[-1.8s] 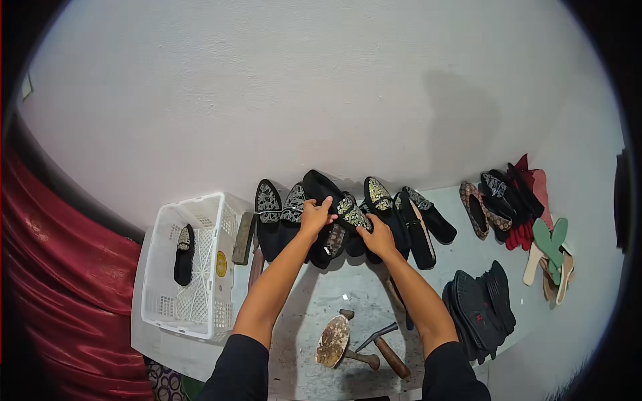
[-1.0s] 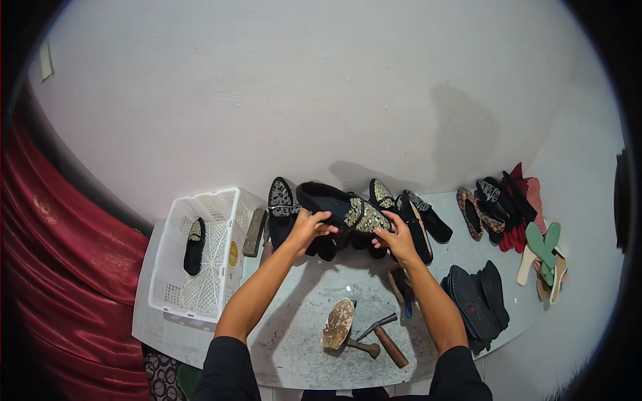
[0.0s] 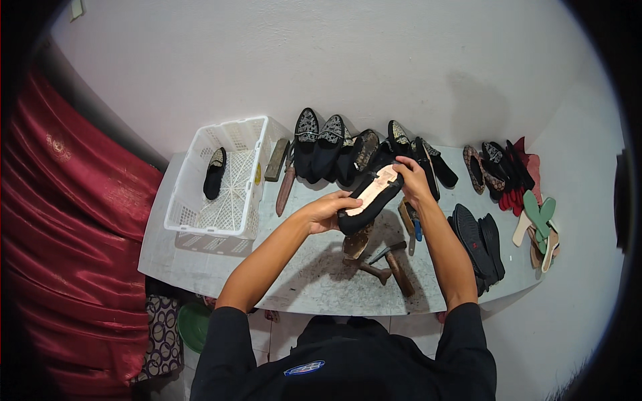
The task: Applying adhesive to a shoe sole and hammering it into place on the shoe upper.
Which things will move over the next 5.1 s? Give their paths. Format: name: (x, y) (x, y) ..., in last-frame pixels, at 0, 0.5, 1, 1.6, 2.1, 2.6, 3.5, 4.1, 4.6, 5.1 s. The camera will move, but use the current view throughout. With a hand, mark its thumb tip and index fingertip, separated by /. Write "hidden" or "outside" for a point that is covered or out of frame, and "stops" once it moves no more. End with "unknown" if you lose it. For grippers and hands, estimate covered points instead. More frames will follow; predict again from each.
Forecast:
black loafer upper with gold embroidery: (371, 196) (368, 217) (356, 244) (347, 260) (346, 257) (349, 256) (357, 253) (357, 251) (335, 287) (335, 287)
left hand: (362, 199)/(361, 201) (356, 223)/(346, 222) (340, 273)/(342, 263) (356, 251)/(350, 234) (354, 252)/(348, 237) (353, 252)/(346, 237) (357, 239)/(353, 221) (355, 234)/(355, 220) (430, 196)/(426, 184) (485, 232)/(485, 228)
right hand: (394, 165)/(395, 158) (384, 191)/(383, 184) (372, 213)/(374, 200) (359, 234)/(363, 203) (356, 231)/(361, 202) (357, 230)/(363, 201) (366, 245)/(367, 219) (359, 241)/(366, 219) (466, 236)/(468, 231) (502, 268)/(503, 266)

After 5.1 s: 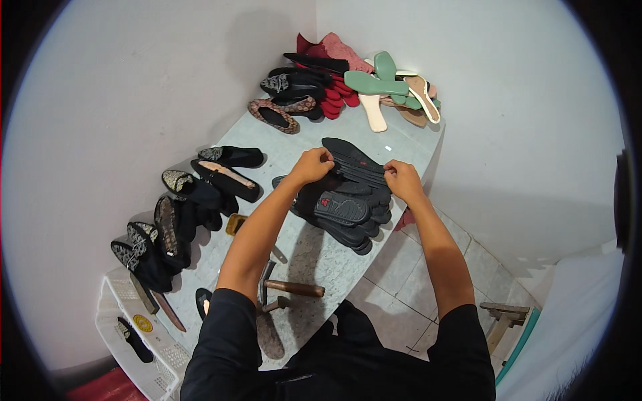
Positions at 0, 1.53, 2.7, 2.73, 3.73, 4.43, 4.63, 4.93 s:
black rubber sole: (355, 158) (360, 158) (192, 325) (194, 328) (226, 315) stops
left hand: (333, 165)/(330, 160) (336, 133)/(331, 122) (176, 330)/(170, 311) (179, 333)/(173, 314) (193, 313)/(216, 285) (200, 311)/(220, 288) (203, 311)/(222, 290) (197, 313)/(218, 290)
right hand: (387, 173)/(386, 169) (383, 171)/(377, 161) (223, 355)/(202, 336) (228, 357)/(206, 339) (255, 339)/(243, 329) (282, 241)/(263, 236) (265, 235)/(258, 230) (262, 224)/(256, 220)

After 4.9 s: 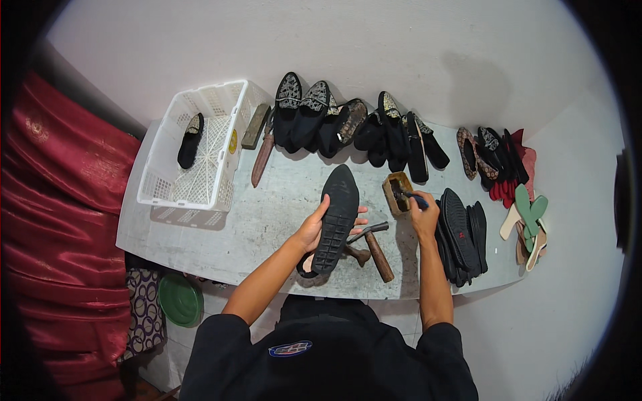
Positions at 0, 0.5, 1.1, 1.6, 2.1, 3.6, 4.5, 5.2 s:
black rubber sole: (336, 218) (342, 205) (343, 196) (336, 194) (348, 205) (345, 207) (350, 213) (348, 214)
blue-handled glue brush: (414, 198) (426, 203) (422, 200) (435, 180) (401, 172) (391, 192) (382, 188) (402, 190)
left hand: (325, 192)/(357, 199) (315, 174)/(364, 181) (318, 166)/(366, 172) (314, 163)/(360, 166) (323, 169)/(371, 174) (324, 170)/(369, 174) (327, 177)/(375, 183) (313, 175)/(375, 188)
right hand: (414, 200)/(415, 194) (423, 202)/(425, 198) (421, 199)/(422, 196) (439, 178)/(438, 173) (409, 170)/(408, 165) (401, 187)/(400, 184) (396, 182)/(394, 182) (412, 188)/(410, 188)

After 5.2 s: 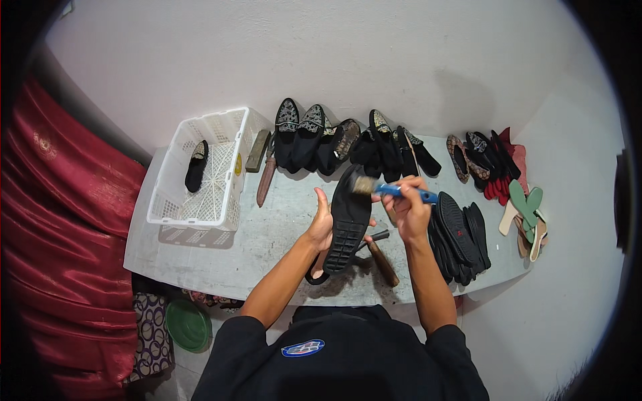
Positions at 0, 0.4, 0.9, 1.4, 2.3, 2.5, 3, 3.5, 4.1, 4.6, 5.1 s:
blue-handled glue brush: (394, 190) (383, 206) (392, 198) (389, 200) (387, 193) (372, 215) (366, 208) (366, 199) (372, 206) (371, 204) (372, 200)
left hand: (313, 186)/(370, 193) (312, 191)/(368, 201) (314, 190)/(370, 195) (325, 189)/(368, 197) (325, 188)/(370, 193) (320, 188)/(369, 198) (318, 186)/(364, 195) (317, 186)/(361, 193) (320, 191)/(365, 198) (322, 193)/(363, 198) (326, 195)/(366, 200)
right hand: (403, 187)/(401, 187) (394, 196)/(391, 198) (394, 197)/(392, 199) (398, 194)/(396, 196) (391, 193)/(389, 194) (381, 203)/(380, 209) (376, 198)/(375, 202) (378, 191)/(376, 194) (384, 196)/(383, 199) (382, 196)/(382, 199) (385, 192)/(382, 194)

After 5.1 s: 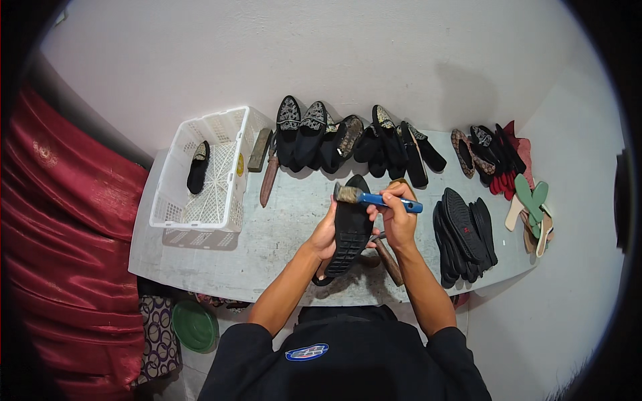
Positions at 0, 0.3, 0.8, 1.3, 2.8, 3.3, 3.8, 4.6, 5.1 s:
black rubber sole: (350, 227) (354, 229) (353, 223) (363, 211) (364, 211) (360, 214) (361, 216) (356, 218) (352, 211)
blue-handled glue brush: (378, 200) (401, 189) (383, 209) (403, 187) (401, 182) (397, 187) (394, 191) (392, 212) (387, 220)
left hand: (330, 195)/(372, 199) (331, 196)/(373, 198) (337, 188)/(380, 200) (343, 192)/(379, 196) (345, 193)/(377, 196) (327, 190)/(370, 190) (321, 189)/(372, 191) (317, 190)/(366, 192) (334, 186)/(367, 185)
right hand: (391, 192)/(388, 193) (410, 184)/(408, 185) (392, 200)/(390, 204) (414, 181)/(411, 183) (412, 178)/(409, 179) (407, 183)/(404, 186) (403, 188)/(399, 191) (400, 203)/(398, 206) (396, 211)/(393, 215)

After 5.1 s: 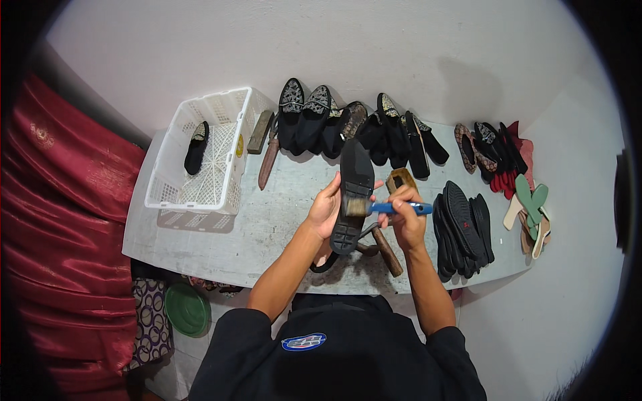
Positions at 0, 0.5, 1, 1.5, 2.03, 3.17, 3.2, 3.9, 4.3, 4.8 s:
black rubber sole: (353, 196) (350, 198) (351, 192) (348, 187) (342, 174) (335, 163) (336, 163) (336, 153) stops
blue-handled glue brush: (388, 208) (390, 203) (390, 198) (387, 196) (377, 189) (368, 221) (370, 220) (374, 198) (383, 206) (385, 203)
left hand: (336, 171)/(370, 171) (335, 171)/(371, 178) (332, 165)/(373, 167) (322, 162)/(370, 163) (313, 152)/(362, 151) (309, 140)/(355, 137) (309, 139)/(355, 137) (305, 133)/(351, 124) (303, 133)/(352, 125) (304, 134)/(353, 128)
right hand: (399, 199)/(395, 203) (397, 200)/(395, 204) (399, 196)/(395, 199) (395, 192)/(392, 195) (387, 184)/(383, 188) (379, 212)/(376, 217) (382, 207)/(379, 212) (390, 191)/(386, 197) (392, 197)/(387, 205) (396, 194)/(391, 200)

